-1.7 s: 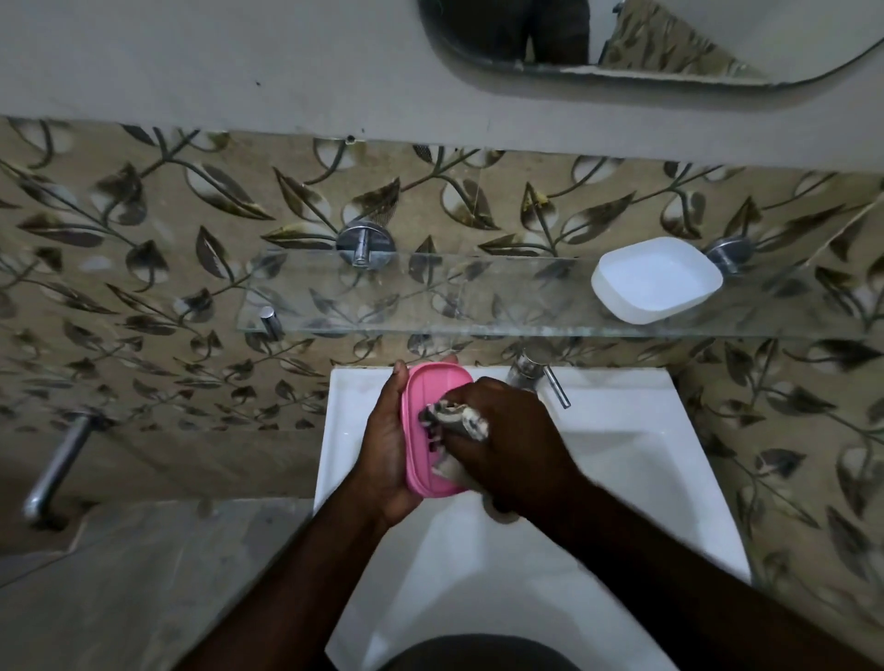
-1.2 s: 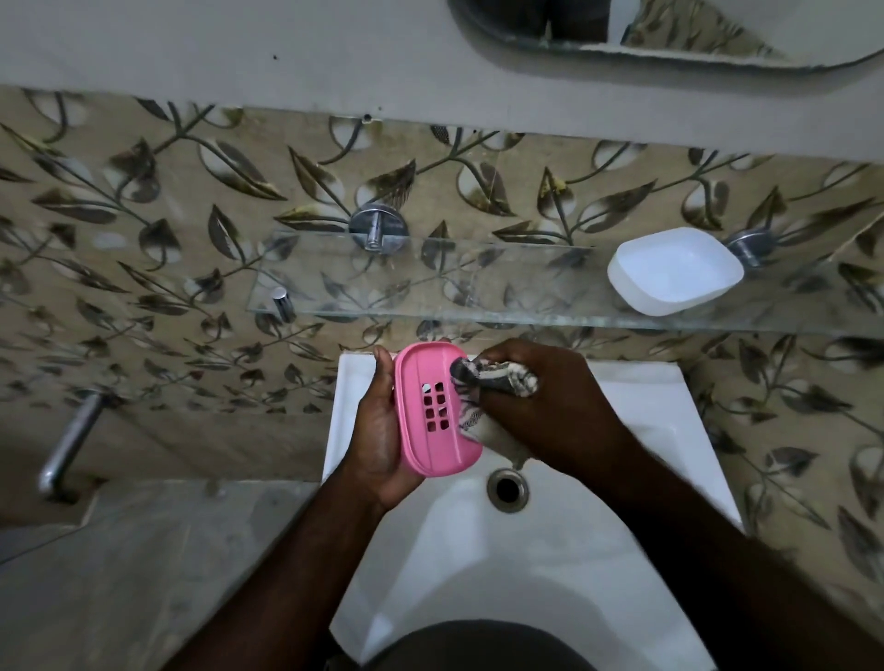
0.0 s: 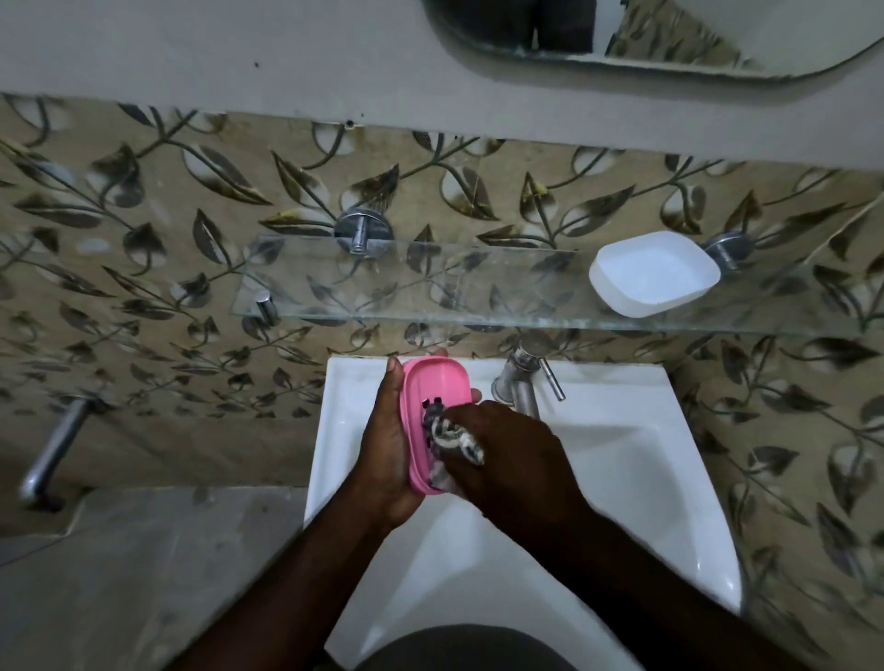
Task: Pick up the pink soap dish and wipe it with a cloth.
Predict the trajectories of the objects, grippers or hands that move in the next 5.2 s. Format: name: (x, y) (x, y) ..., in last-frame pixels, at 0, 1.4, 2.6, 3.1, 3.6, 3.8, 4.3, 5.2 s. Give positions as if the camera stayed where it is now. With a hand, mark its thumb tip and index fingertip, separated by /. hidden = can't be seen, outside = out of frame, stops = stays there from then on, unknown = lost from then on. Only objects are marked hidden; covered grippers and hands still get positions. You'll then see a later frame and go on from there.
pink soap dish: (430, 421) (451, 422) (463, 428) (461, 426) (481, 427) (465, 421) (464, 415) (457, 421)
checked cloth: (452, 441) (472, 405) (489, 397) (490, 422) (496, 390) (494, 393) (495, 403) (476, 420)
left hand: (398, 361)/(470, 382) (424, 357)/(486, 379) (432, 363)/(488, 373) (450, 356)/(502, 366) (458, 353)/(510, 378) (449, 353)/(490, 368) (444, 347)/(502, 364) (440, 349)/(478, 380)
right hand: (438, 453)/(437, 414) (466, 403)/(466, 384) (474, 398)/(482, 378) (469, 417)/(466, 401) (493, 393)/(494, 366) (481, 398)/(497, 392) (481, 377)/(477, 384) (476, 438)/(471, 407)

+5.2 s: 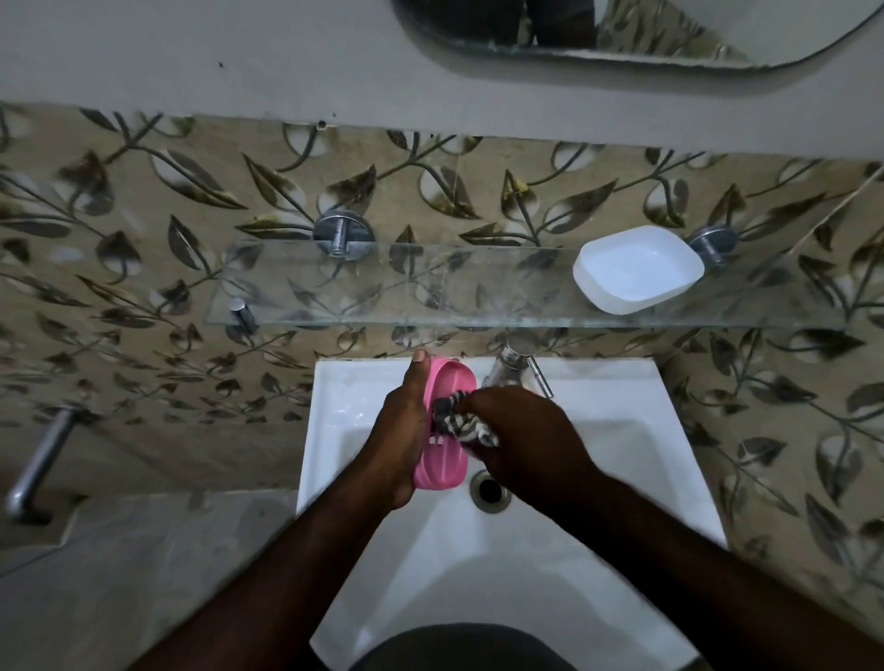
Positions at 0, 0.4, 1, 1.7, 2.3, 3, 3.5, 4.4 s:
pink soap dish: (443, 423) (449, 412) (448, 418) (433, 435) (426, 430) (436, 405) (441, 438) (435, 436)
checked cloth: (463, 422) (472, 463) (489, 453) (506, 469) (506, 428) (421, 476) (472, 411) (462, 405)
left hand: (424, 352)/(464, 381) (420, 358)/(485, 395) (448, 359)/(460, 364) (373, 359)/(465, 379) (374, 368)/(448, 384) (390, 351)/(460, 380) (407, 366)/(472, 383) (418, 359)/(481, 378)
right hand: (463, 440)/(457, 409) (448, 438)/(446, 445) (469, 452)/(481, 447) (469, 441)/(464, 432) (487, 411)/(499, 395) (433, 506)/(399, 468) (457, 423)/(440, 385) (442, 396)/(438, 382)

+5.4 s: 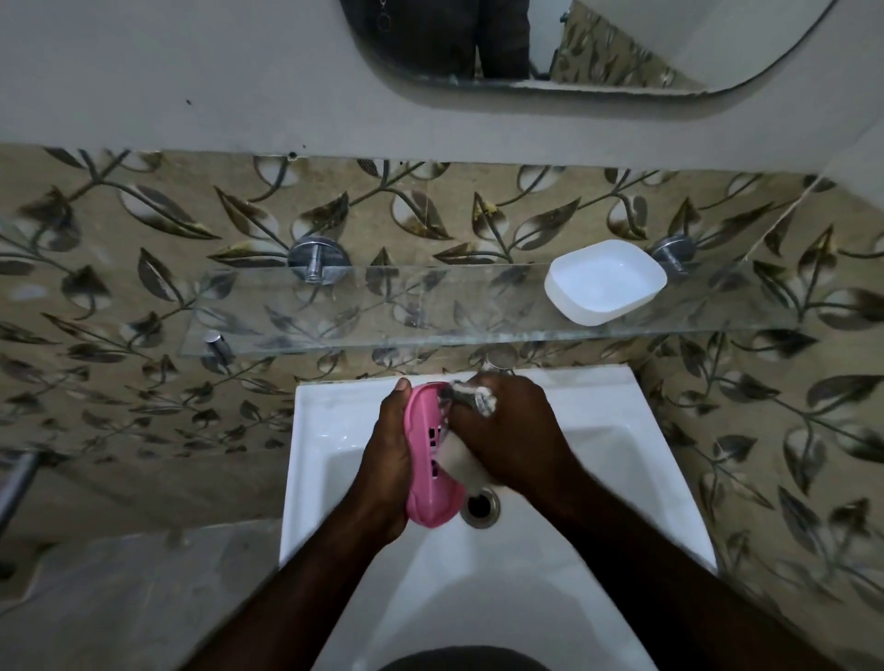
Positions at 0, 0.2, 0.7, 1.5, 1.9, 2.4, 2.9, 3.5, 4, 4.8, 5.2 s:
pink soap dish: (431, 454) (420, 452) (422, 456) (414, 462) (407, 425) (401, 419) (392, 424) (392, 415) (397, 413) (394, 418) (413, 434)
checked cloth: (464, 429) (444, 427) (434, 444) (436, 424) (449, 452) (408, 482) (433, 472) (403, 463) (410, 479) (448, 470) (441, 517)
left hand: (401, 378)/(464, 395) (406, 369)/(462, 390) (399, 377)/(454, 407) (398, 382)/(449, 394) (376, 371)/(429, 383) (358, 360)/(424, 385) (353, 369)/(423, 386) (359, 364)/(423, 381) (353, 366)/(418, 380) (342, 376)/(405, 376) (361, 389)/(425, 402)
right hand: (447, 401)/(465, 419) (424, 416)/(419, 404) (427, 453)/(408, 415) (423, 416)/(410, 385) (431, 424)/(458, 446) (408, 500)/(380, 476) (437, 482)/(398, 460) (393, 474)/(373, 448) (395, 489)/(368, 465) (429, 470)/(428, 458) (418, 504)/(421, 505)

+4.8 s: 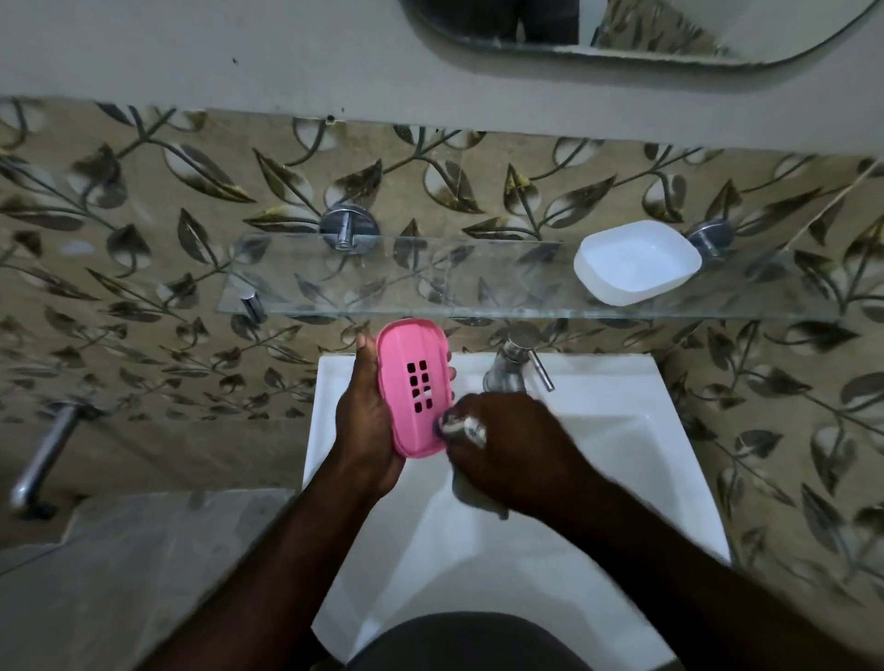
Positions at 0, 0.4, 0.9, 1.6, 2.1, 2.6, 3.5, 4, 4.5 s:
pink soap dish: (416, 387) (433, 404) (449, 415) (439, 406) (445, 413) (443, 405) (435, 401) (437, 405) (431, 396)
checked cloth: (467, 440) (458, 482) (480, 382) (472, 435) (477, 431) (472, 398) (459, 480) (470, 374) (446, 479)
left hand: (368, 341)/(428, 348) (385, 356)/(447, 375) (410, 355)/(471, 369) (409, 348)/(464, 366) (413, 354)/(466, 378) (407, 344)/(466, 363) (399, 346)/(447, 367) (403, 348)/(452, 357) (402, 346)/(438, 355)
right hand: (448, 438)/(447, 427) (437, 469)/(440, 470) (469, 366)/(480, 365) (451, 419)/(457, 415) (465, 417)/(461, 404) (465, 387)/(463, 373) (436, 449)/(440, 465) (459, 362)/(461, 366) (434, 451)/(445, 467)

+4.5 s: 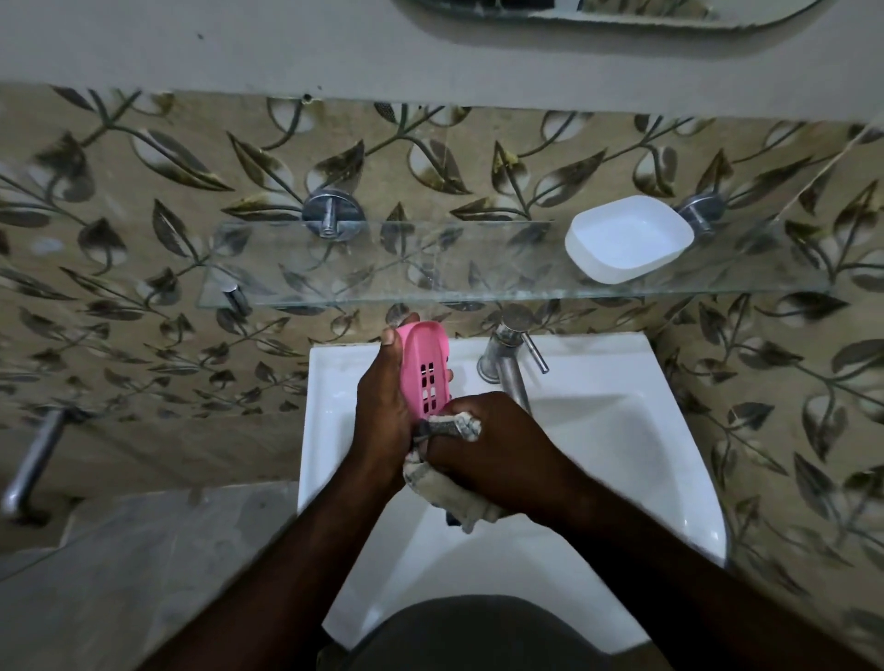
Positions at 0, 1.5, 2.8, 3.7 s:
pink soap dish: (425, 383) (434, 393) (433, 422) (422, 428)
checked cloth: (445, 466) (480, 383) (480, 358) (473, 380)
left hand: (394, 334)/(431, 342) (459, 346)/(468, 353) (447, 376)/(450, 373) (444, 385)/(452, 377)
right hand: (431, 439)/(443, 454) (454, 380)/(458, 342) (468, 375)/(452, 342) (469, 403)/(443, 355)

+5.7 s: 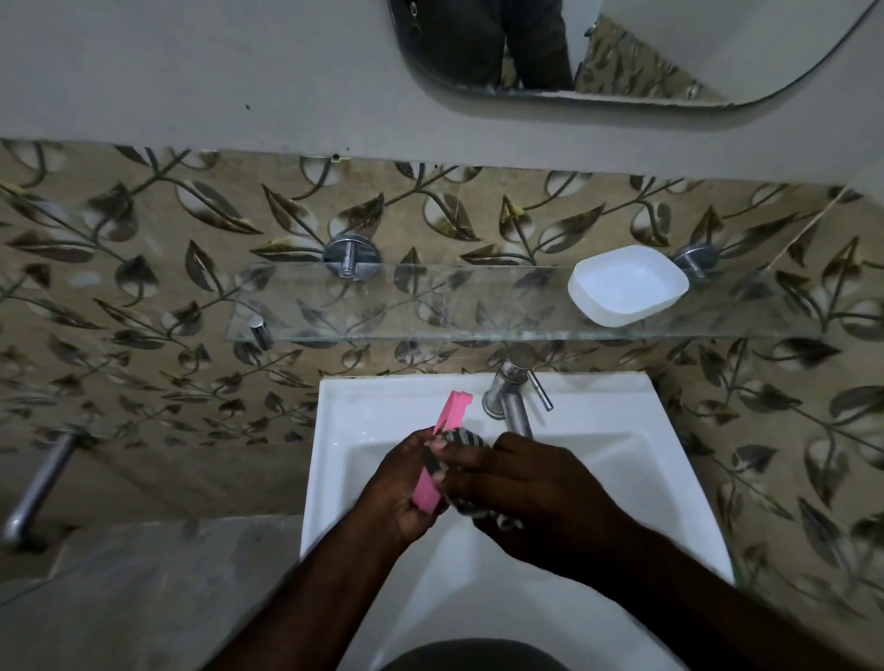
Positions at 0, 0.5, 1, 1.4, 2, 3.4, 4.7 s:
pink soap dish: (439, 450) (436, 441) (441, 483) (452, 478) (439, 437) (490, 413) (516, 461)
checked cloth: (467, 470) (459, 471) (511, 439) (509, 428) (481, 434) (471, 463) (584, 456)
left hand: (448, 433)/(458, 437) (443, 420)/(447, 425) (466, 427)/(479, 436) (442, 386)/(482, 406) (451, 451)/(459, 453) (467, 463)/(481, 459) (540, 475)/(529, 441)
right hand: (464, 499)/(440, 484) (458, 497)/(428, 468) (484, 418)/(475, 390) (482, 433)/(477, 395) (465, 437)/(450, 410) (458, 477)/(440, 436) (552, 449)/(543, 421)

